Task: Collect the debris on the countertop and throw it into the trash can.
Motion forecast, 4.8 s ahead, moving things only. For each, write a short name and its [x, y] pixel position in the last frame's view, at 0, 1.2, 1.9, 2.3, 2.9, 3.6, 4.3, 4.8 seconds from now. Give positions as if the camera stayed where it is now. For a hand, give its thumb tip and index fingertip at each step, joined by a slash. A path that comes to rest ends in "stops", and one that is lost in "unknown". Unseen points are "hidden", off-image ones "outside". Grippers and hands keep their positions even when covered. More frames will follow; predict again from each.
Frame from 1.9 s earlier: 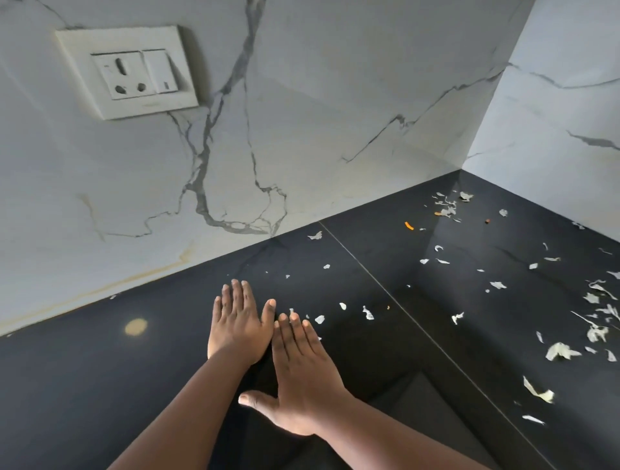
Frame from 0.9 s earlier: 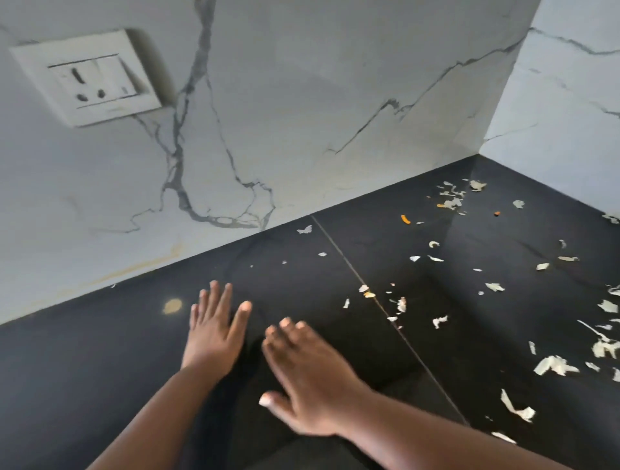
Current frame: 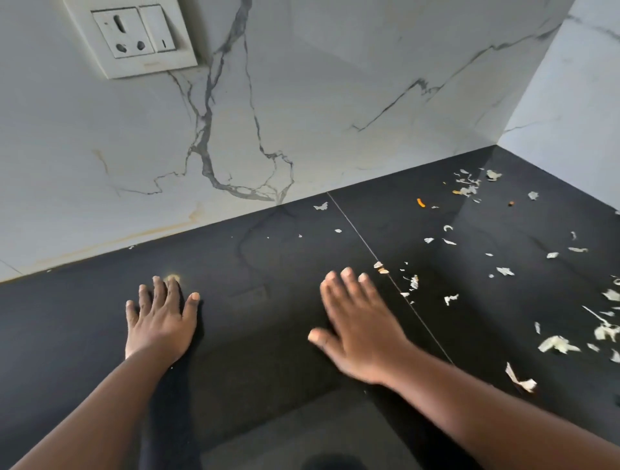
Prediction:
vegetable peel scraps: [411, 283] [385, 272] [411, 280] [419, 280] [413, 281] [413, 266] [423, 270] [416, 272]
left hand: [192, 293]/[167, 276] [258, 280]/[244, 246] [342, 232]/[304, 205] [414, 250]/[396, 216] [395, 248]/[387, 218] [411, 308]/[358, 255] [413, 260]/[394, 229] [353, 298]/[316, 261]
right hand: [311, 326]/[328, 285] [388, 326]/[406, 290] [385, 366]/[414, 320] [394, 353]/[421, 316] [432, 334]/[421, 313] [385, 370]/[419, 319] [393, 370]/[432, 306] [370, 427]/[347, 385]

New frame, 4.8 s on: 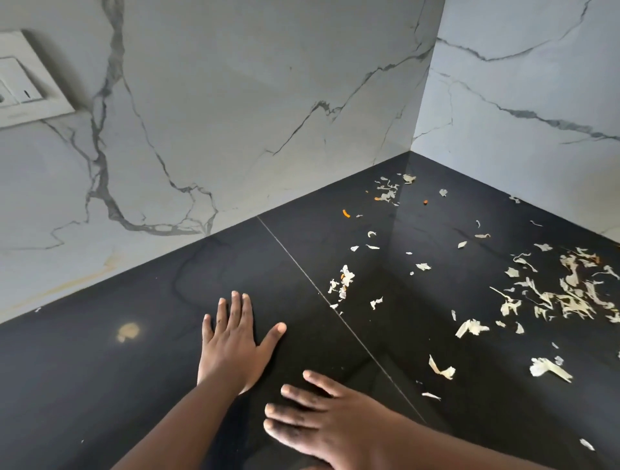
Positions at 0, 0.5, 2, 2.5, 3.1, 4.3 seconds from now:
vegetable peel scraps: [344, 281] [344, 281] [344, 281] [344, 283] [415, 271] [436, 288]
left hand: [279, 321]/[242, 290] [278, 322]/[241, 293] [271, 323]/[250, 294] [268, 313]/[250, 284] [267, 316]/[255, 280] [275, 314]/[257, 286]
right hand: [302, 455]/[278, 414] [305, 461]/[291, 396] [284, 422]/[293, 352] [272, 320]/[279, 284] [337, 290]/[391, 265] [395, 348]/[416, 295]

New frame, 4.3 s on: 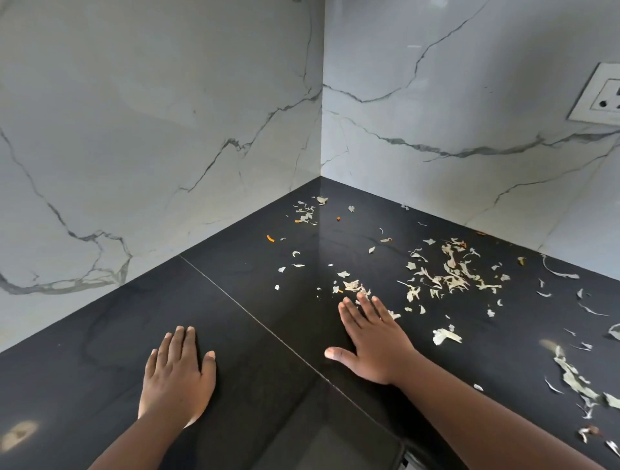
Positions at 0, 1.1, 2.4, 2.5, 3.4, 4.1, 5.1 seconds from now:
vegetable peel scraps: [355, 289] [366, 283] [358, 283] [358, 283] [368, 286] [307, 214] [365, 286]
left hand: [210, 348]/[187, 324] [235, 287]/[216, 267] [233, 289]/[213, 270] [233, 289]/[214, 270] [237, 291]/[216, 278] [263, 270]/[237, 244] [261, 267]/[238, 244]
right hand: [328, 349]/[340, 299] [298, 265]/[337, 245] [254, 320]/[274, 278] [282, 307]/[303, 271] [353, 357]/[339, 328] [251, 218]/[263, 201] [325, 224]/[342, 219]

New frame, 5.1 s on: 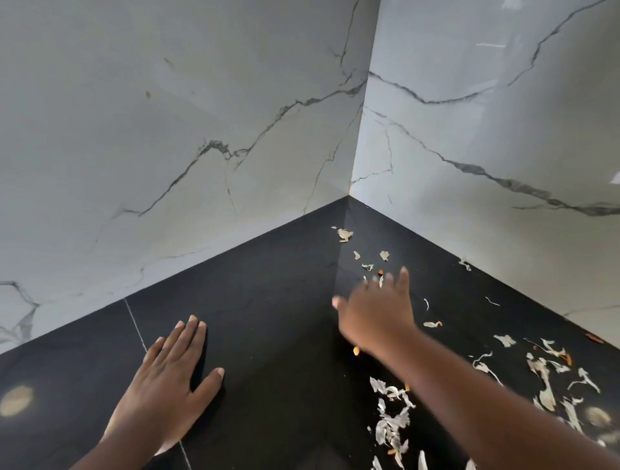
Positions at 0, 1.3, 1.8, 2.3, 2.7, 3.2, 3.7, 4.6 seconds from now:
vegetable peel scraps: [389, 417] [387, 385] [394, 426] [395, 422] [411, 430] [416, 433] [416, 433] outside
left hand: [217, 369]/[198, 310] [225, 366]/[206, 315] [222, 366]/[204, 312] [221, 359]/[200, 313] [221, 359]/[201, 317] [211, 442]/[190, 384] outside outside
right hand: [339, 292]/[367, 280] [370, 307]/[353, 289] [389, 420]/[350, 390] outside/[250, 432] outside outside outside unknown

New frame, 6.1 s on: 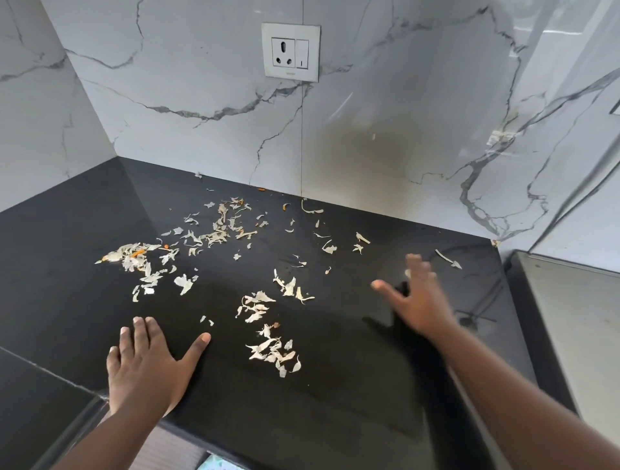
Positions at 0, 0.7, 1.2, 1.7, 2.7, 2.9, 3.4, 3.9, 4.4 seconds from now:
vegetable peel scraps: [262, 308] [263, 299] [269, 302] [253, 303] [257, 297] [257, 297] [257, 297] [257, 296] [255, 304]
left hand: [203, 331]/[144, 314] [205, 331]/[146, 311] [206, 329]/[144, 310] [193, 328]/[142, 311] [225, 348]/[187, 351] [238, 343]/[197, 352] [239, 323]/[176, 308] [232, 323]/[169, 307] [229, 318]/[170, 304]
right hand: [376, 281]/[410, 258] [318, 271]/[343, 237] [279, 383]/[315, 305] [227, 322]/[279, 275] [315, 350]/[313, 346] [350, 342]/[356, 317] [374, 290]/[408, 257] [300, 255]/[314, 217] [293, 218]/[295, 198]

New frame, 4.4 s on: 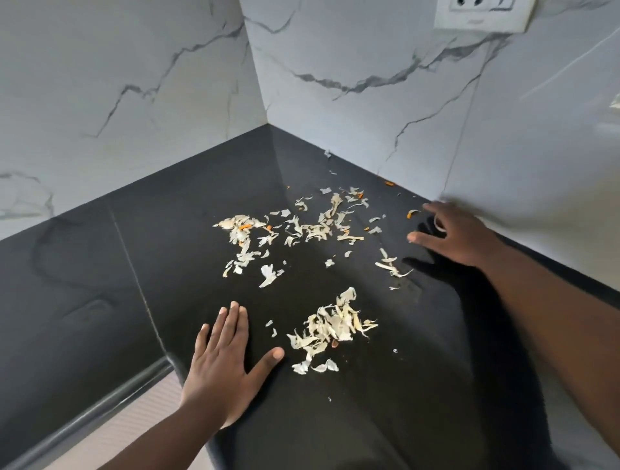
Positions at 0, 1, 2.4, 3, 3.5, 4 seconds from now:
vegetable peel scraps: [329, 325] [325, 323] [279, 230] [287, 246] [287, 247] [303, 244]
left hand: [277, 351]/[239, 298] [268, 348]/[232, 300] [170, 244]/[159, 228] [175, 245]/[159, 230] stops
right hand: [409, 237]/[424, 207] [297, 466]/[387, 381] [170, 286]/[219, 238] [241, 324]/[261, 289] [273, 349]/[354, 286] [301, 209]/[339, 197]

